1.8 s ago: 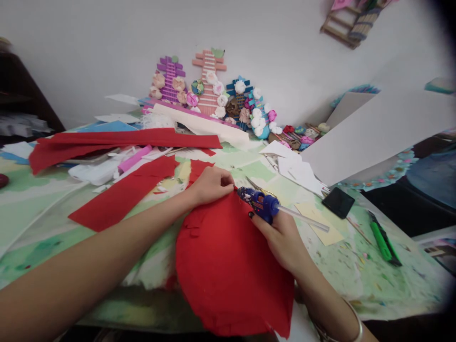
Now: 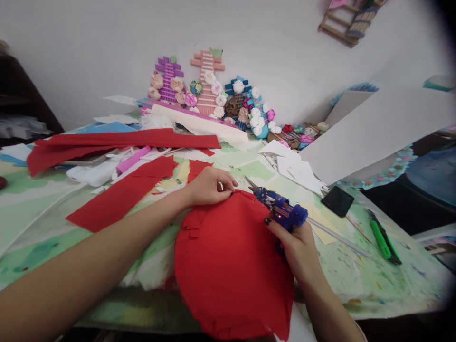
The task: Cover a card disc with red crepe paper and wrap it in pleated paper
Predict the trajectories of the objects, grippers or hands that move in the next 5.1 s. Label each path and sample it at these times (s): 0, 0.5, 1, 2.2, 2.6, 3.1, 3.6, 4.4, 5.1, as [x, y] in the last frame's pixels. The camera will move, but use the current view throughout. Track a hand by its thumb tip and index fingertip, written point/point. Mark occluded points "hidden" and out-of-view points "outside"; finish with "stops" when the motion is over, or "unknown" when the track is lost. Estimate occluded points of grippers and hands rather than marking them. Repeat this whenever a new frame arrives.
blue hot glue gun: [284, 212] [292, 211] [291, 213] [255, 207] [265, 207] [256, 208] [253, 211] [305, 208] [319, 214]
left hand: [230, 193]/[234, 196] [230, 194]/[238, 196] [232, 190]/[240, 186] [228, 184]/[232, 186] [228, 184]/[233, 186] [227, 184]/[233, 186] [228, 184]/[232, 185] [226, 188]/[227, 189] [233, 190]/[233, 188]
right hand: [268, 218]/[266, 210] [276, 215]/[273, 208] [273, 217]/[269, 210] [245, 216]/[240, 205] [254, 215]/[249, 209] [246, 217]/[242, 208] [244, 221]/[239, 216] [309, 213]/[312, 216] [233, 184]/[237, 195]

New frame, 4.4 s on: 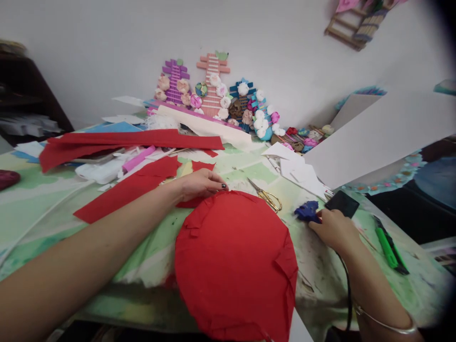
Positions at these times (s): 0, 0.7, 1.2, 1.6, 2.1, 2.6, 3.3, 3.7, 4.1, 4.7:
red crepe-covered card disc with white handle: [236, 263] [234, 265] [239, 255] [243, 244] [242, 242] [242, 243] [240, 240] [240, 241] [241, 244] [241, 245]
blue hot glue gun: [308, 212] [327, 221] stops
left hand: [228, 189]/[229, 190] [235, 191]/[235, 190] [233, 182]/[234, 193] [235, 206]/[239, 194] [234, 205]/[239, 194] [234, 206]/[239, 192] [232, 202]/[237, 186] [233, 202]/[238, 185] [236, 203]/[242, 187] [236, 204]/[242, 188]
right hand: [311, 217]/[314, 220] [235, 186]/[239, 197] [250, 182]/[257, 194] [262, 180]/[258, 184] [264, 184]/[258, 185] [262, 186]/[255, 187] [270, 182]/[261, 180] [263, 184]/[261, 185] [263, 180]/[258, 180] [262, 182]/[259, 185]

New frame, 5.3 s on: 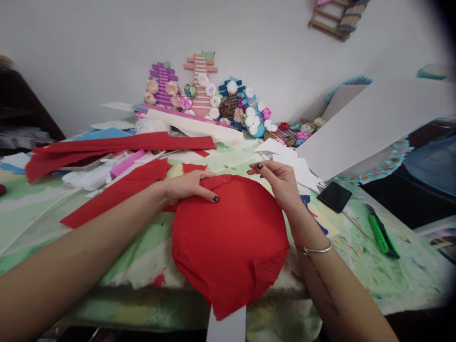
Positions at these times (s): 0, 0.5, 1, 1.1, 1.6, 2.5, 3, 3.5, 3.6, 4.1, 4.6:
red crepe-covered card disc with white handle: [229, 240] [230, 243] [230, 245] [230, 245] [229, 245] [228, 245] [229, 245] [227, 235] [225, 241] [228, 202] [227, 188]
left hand: [222, 200]/[229, 183] [223, 201]/[231, 184] [224, 202]/[232, 186] [224, 202]/[232, 186] [223, 202]/[231, 187] [223, 202]/[231, 187] [224, 202]/[231, 187] [219, 195]/[225, 181] [219, 198]/[227, 185] [209, 168]/[211, 168] [203, 163]/[202, 154]
right hand: [258, 166]/[251, 170] [252, 173]/[248, 173] [245, 179]/[238, 182] [246, 180]/[238, 184] [253, 181]/[243, 179] [240, 180]/[234, 185] [246, 183]/[234, 179] [241, 188]/[228, 179] [237, 192]/[223, 181] [262, 164]/[260, 162] [255, 168]/[256, 162]

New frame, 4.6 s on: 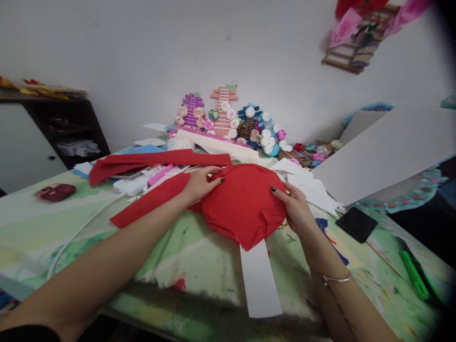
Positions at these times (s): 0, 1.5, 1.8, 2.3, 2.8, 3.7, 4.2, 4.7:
red crepe-covered card disc with white handle: [244, 204] [243, 206] [243, 206] [239, 210] [236, 218] [234, 209] stops
left hand: [223, 180]/[223, 171] [215, 179]/[220, 175] [212, 181]/[225, 175] [214, 179]/[223, 179] [214, 185]/[214, 191] [213, 177]/[212, 176] [206, 178]/[213, 174] [205, 177]/[213, 171]
right hand: [271, 188]/[271, 182] [269, 190]/[271, 184] [268, 190]/[270, 184] [264, 192]/[265, 185] [262, 195]/[261, 190] stops

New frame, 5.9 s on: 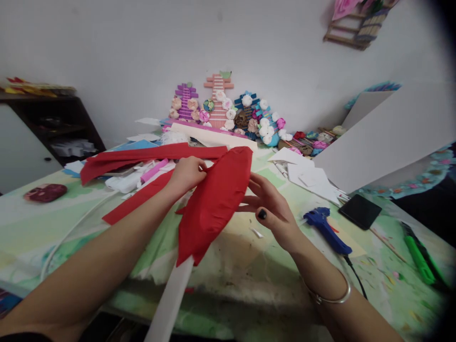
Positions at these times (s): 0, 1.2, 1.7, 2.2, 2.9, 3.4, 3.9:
red crepe-covered card disc with white handle: [215, 202] [172, 191] [181, 188] [226, 164] [230, 161] stops
right hand: [256, 208]/[243, 173] [213, 247]/[207, 218] [217, 241]/[211, 213] [238, 209]/[239, 193] [240, 208]/[241, 191] stops

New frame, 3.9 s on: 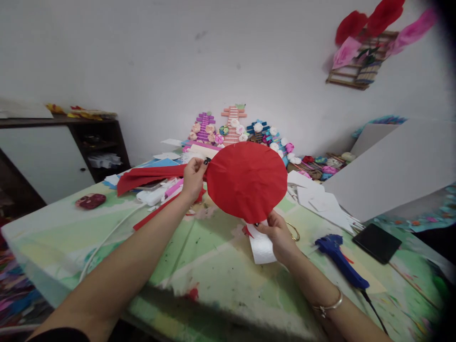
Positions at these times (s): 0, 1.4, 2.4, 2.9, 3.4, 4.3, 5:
red crepe-covered card disc with white handle: [247, 181] [252, 178] [247, 182] [248, 183] [236, 187] [228, 189] [226, 191]
left hand: [210, 160]/[206, 165] [216, 169]/[212, 170] [218, 167]/[220, 168] [233, 183]/[236, 164] [221, 169]/[220, 151] [211, 160]/[214, 156] [206, 153]/[209, 156]
right hand: [255, 228]/[256, 211] [258, 224]/[260, 210] [259, 222]/[258, 212] [259, 217]/[264, 223] [270, 211]/[249, 232] [261, 224]/[245, 241] [259, 228]/[241, 240]

